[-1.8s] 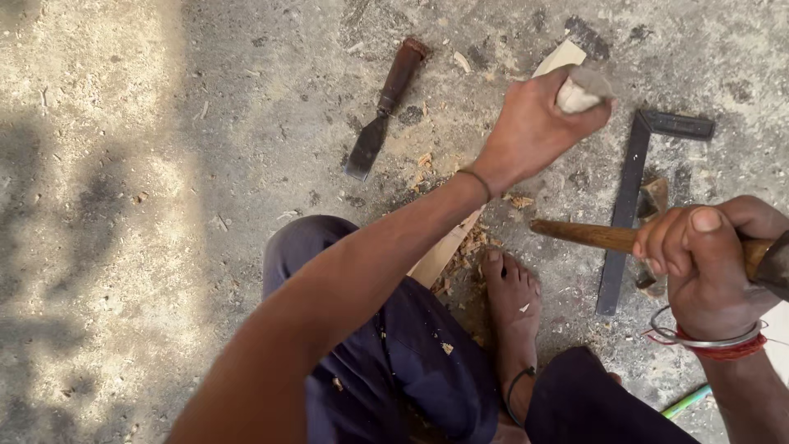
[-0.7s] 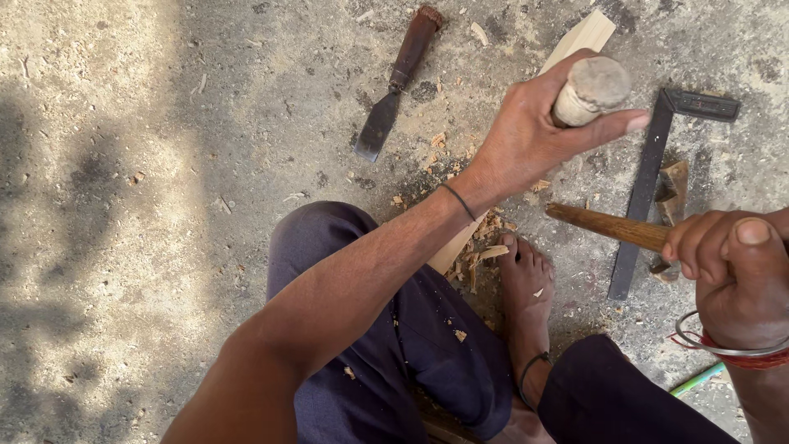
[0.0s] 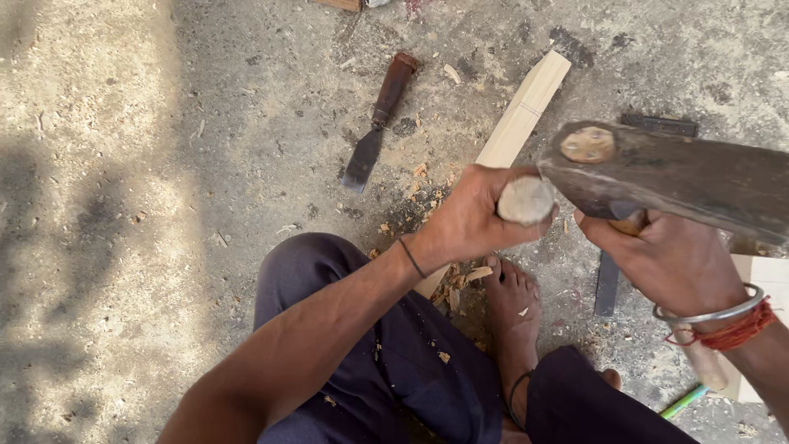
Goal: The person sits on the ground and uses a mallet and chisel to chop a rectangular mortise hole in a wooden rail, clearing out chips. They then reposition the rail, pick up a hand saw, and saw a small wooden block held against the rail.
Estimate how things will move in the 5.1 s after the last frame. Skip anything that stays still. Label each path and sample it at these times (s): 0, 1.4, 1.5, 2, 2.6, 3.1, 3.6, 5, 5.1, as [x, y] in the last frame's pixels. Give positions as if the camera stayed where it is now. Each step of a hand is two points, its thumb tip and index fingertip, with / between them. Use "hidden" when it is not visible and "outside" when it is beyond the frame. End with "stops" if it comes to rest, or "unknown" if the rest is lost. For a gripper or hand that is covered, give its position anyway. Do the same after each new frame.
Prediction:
chisel with pale wrapped handle: [524, 201] [584, 169] [579, 161] [556, 107] [549, 144] [560, 107] [532, 152] [530, 120] [537, 134]
adze-style hammer with wooden handle: [641, 222] [705, 254] [700, 241] [705, 247] [673, 256] [681, 262] [666, 260] [652, 253] [652, 250]
left hand: [563, 213]/[559, 189] [607, 202]/[609, 168] [605, 189]/[607, 155] [581, 124]/[566, 124] [577, 145]/[550, 124] [591, 125]/[572, 122] [565, 151]/[556, 120] [565, 134]/[561, 106] [569, 148]/[565, 119]
right hand: [584, 218]/[606, 209] [494, 272]/[499, 255] [495, 277]/[494, 248] [669, 211]/[671, 261] [726, 223]/[706, 283] [747, 234]/[717, 288] [736, 242]/[722, 285] [697, 242]/[692, 259] [583, 248]/[592, 243]

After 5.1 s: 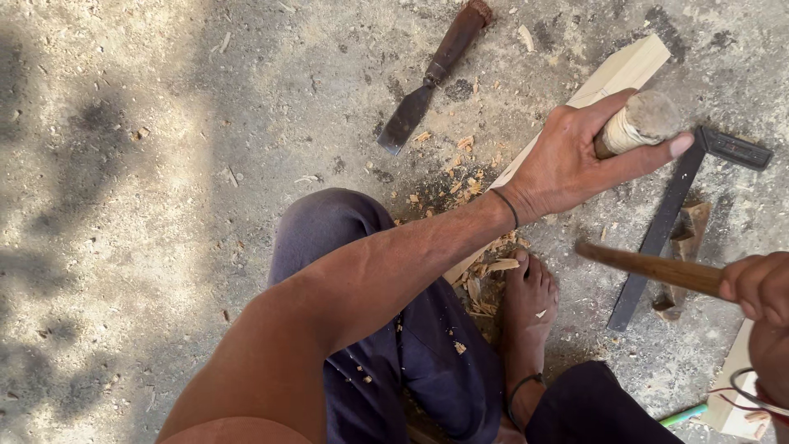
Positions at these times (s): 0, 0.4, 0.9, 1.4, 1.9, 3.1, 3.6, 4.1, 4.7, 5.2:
chisel with pale wrapped handle: [626, 128] [602, 119] [645, 133] [623, 98] [610, 140] [645, 103] [630, 95] [651, 144] [603, 221] [623, 160]
adze-style hammer with wooden handle: [713, 280] [713, 215] [718, 265] [731, 276] [734, 234] [736, 282] [726, 286] [724, 279] [729, 302] [733, 287]
left hand: [667, 153]/[662, 116] [648, 142]/[633, 110] [680, 152]/[654, 145] [661, 126]/[643, 114] [658, 169]/[642, 155] [671, 143]/[653, 106] [660, 121]/[637, 122] [687, 193]/[677, 144] [612, 260]/[639, 221] [642, 201]/[639, 167]
right hand: [633, 262]/[643, 258] [543, 249]/[556, 232] outside/[772, 294] [595, 252]/[594, 255] [675, 197]/[688, 234] outside/[773, 325] outside/[773, 324] outside/[766, 321] [732, 293]/[726, 314] [756, 251]/[745, 311]

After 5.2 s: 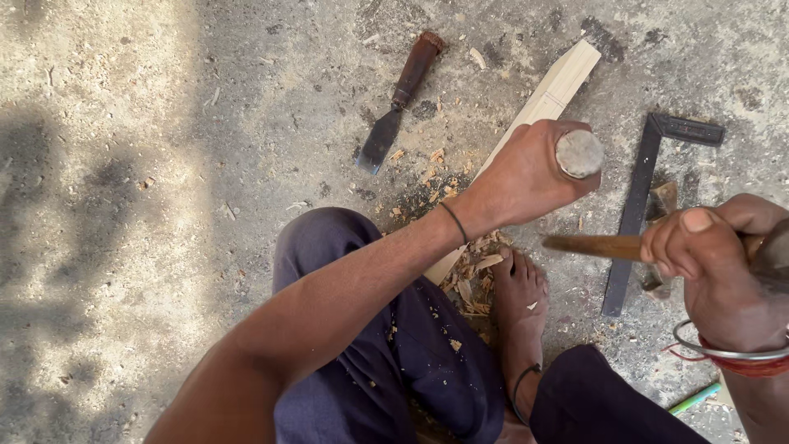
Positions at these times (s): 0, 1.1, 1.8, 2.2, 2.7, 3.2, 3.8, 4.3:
chisel with pale wrapped handle: [576, 154] [597, 117] [571, 103] [565, 78] [574, 108] [569, 79] [565, 116] [550, 141]
adze-style hammer with wooden handle: [684, 252] [676, 258] [684, 256] [678, 257] [677, 256] [672, 258] [693, 256] [688, 196]
left hand: [599, 188]/[592, 159] [622, 146]/[607, 123] [601, 115]/[573, 117] [602, 89]/[587, 77] [604, 127]/[587, 122] [606, 99]/[598, 75] [603, 142]/[600, 124] [590, 158]/[588, 135]
right hand: [695, 215]/[701, 273] [732, 228]/[724, 290] [743, 222]/[736, 266] [749, 230]/[736, 291] [747, 227]/[734, 289] [754, 235]/[736, 289] [564, 249]/[570, 237] [514, 263]/[520, 251]

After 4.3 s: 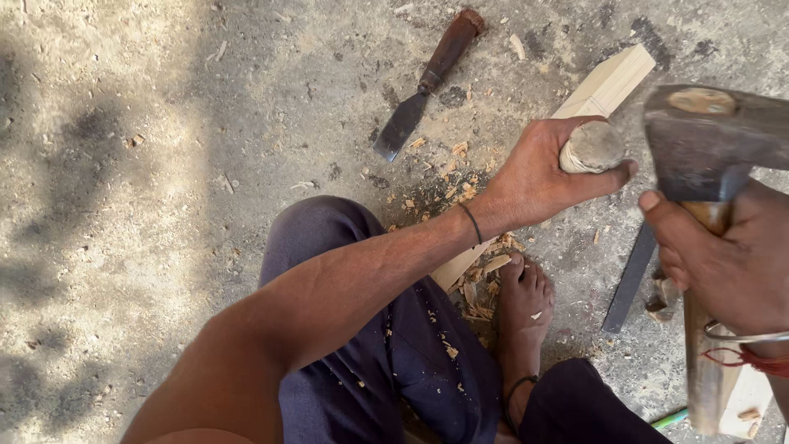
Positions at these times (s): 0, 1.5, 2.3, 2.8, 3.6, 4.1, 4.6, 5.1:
chisel with pale wrapped handle: [587, 150] [632, 124] [619, 106] [612, 113] [607, 109] [564, 156] [599, 134] [555, 224]
adze-style hammer with wooden handle: [708, 222] [711, 283] [751, 304] [757, 265] [731, 275] [728, 247] [714, 282] [730, 298]
left hand: [630, 175]/[628, 149] [678, 164]/[661, 123] [660, 127]/[650, 107] [658, 138]/[641, 113] [635, 134]/[617, 131] [629, 160]/[615, 157] [645, 174]/[633, 167] [595, 250]/[574, 236]
right hand: [517, 266]/[525, 254] [532, 254]/[542, 249] [513, 285]/[519, 262] [509, 282]/[516, 260] [507, 283]/[513, 259] [504, 286]/[507, 265] outside/[749, 314] [756, 257]/[736, 308]

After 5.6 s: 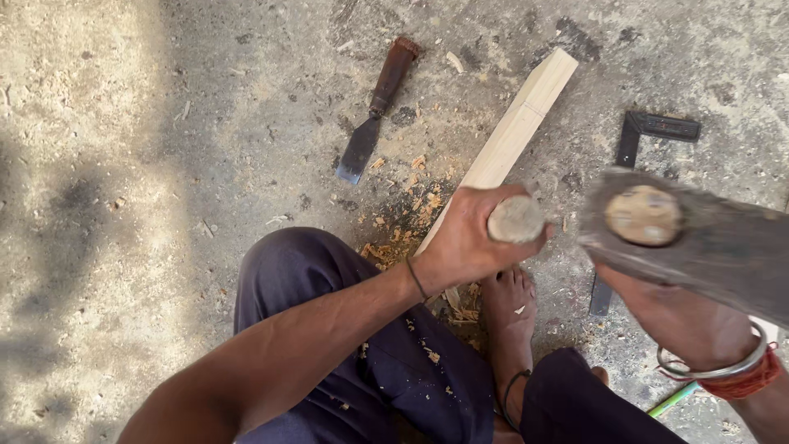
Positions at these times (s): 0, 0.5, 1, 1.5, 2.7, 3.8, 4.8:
chisel with pale wrapped handle: [515, 220] [445, 306] [535, 134] [522, 147] [548, 103] [505, 142] [537, 204]
adze-style hammer with wooden handle: [666, 247] [673, 259] [662, 254] [658, 253] [653, 250] [638, 246] [650, 214]
left hand: [547, 226]/[534, 211] [482, 298]/[464, 296] [557, 156]/[547, 139] [588, 110]/[558, 136] [591, 133]/[575, 117] [550, 182]/[547, 159] [573, 233]/[569, 202]
right hand: [637, 234]/[654, 285] [660, 229]/[660, 260] [686, 220]/[679, 270] [712, 229]/[697, 283] [714, 222]/[691, 275] [635, 224]/[635, 229] [611, 216]/[620, 249]

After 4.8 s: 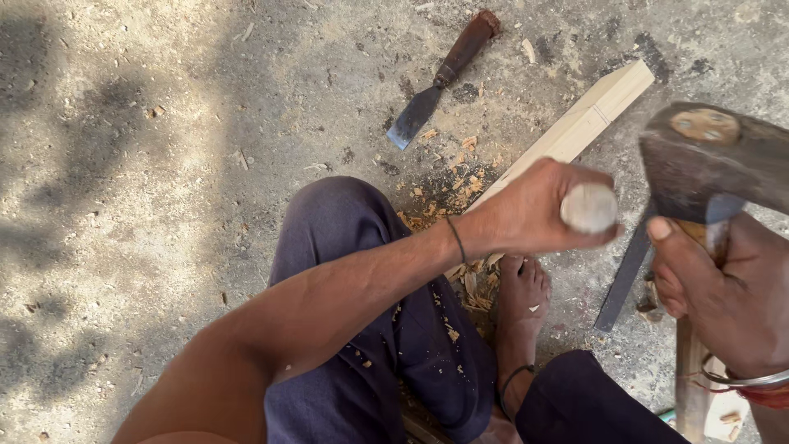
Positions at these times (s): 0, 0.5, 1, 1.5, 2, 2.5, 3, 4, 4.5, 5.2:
chisel with pale wrapped handle: [587, 208] [636, 153] [585, 154] [593, 147] [610, 138] [633, 128] [640, 156] [605, 193] [606, 194] [598, 237]
adze-style hammer with wooden handle: [699, 241] [685, 285] [728, 264] [724, 262] [697, 267] [694, 285] [693, 291] [699, 306] [727, 261] [698, 277]
left hand: [618, 243]/[619, 214] [649, 201]/[644, 166] [617, 185]/[609, 170] [615, 176]/[609, 157] [643, 174]/[638, 158] [663, 172]/[652, 139] [652, 189]/[650, 135] [615, 238]/[636, 179] [617, 237]/[630, 202] [620, 247]/[630, 212]
right hand: [658, 235]/[658, 268] [739, 295]/[708, 326] [510, 274]/[516, 253] [511, 274]/[518, 254] [698, 248]/[692, 277] [719, 254]/[703, 297] [737, 274]/[724, 297] [517, 259]/[528, 245] [513, 255]/[524, 237] [710, 255]/[698, 301]

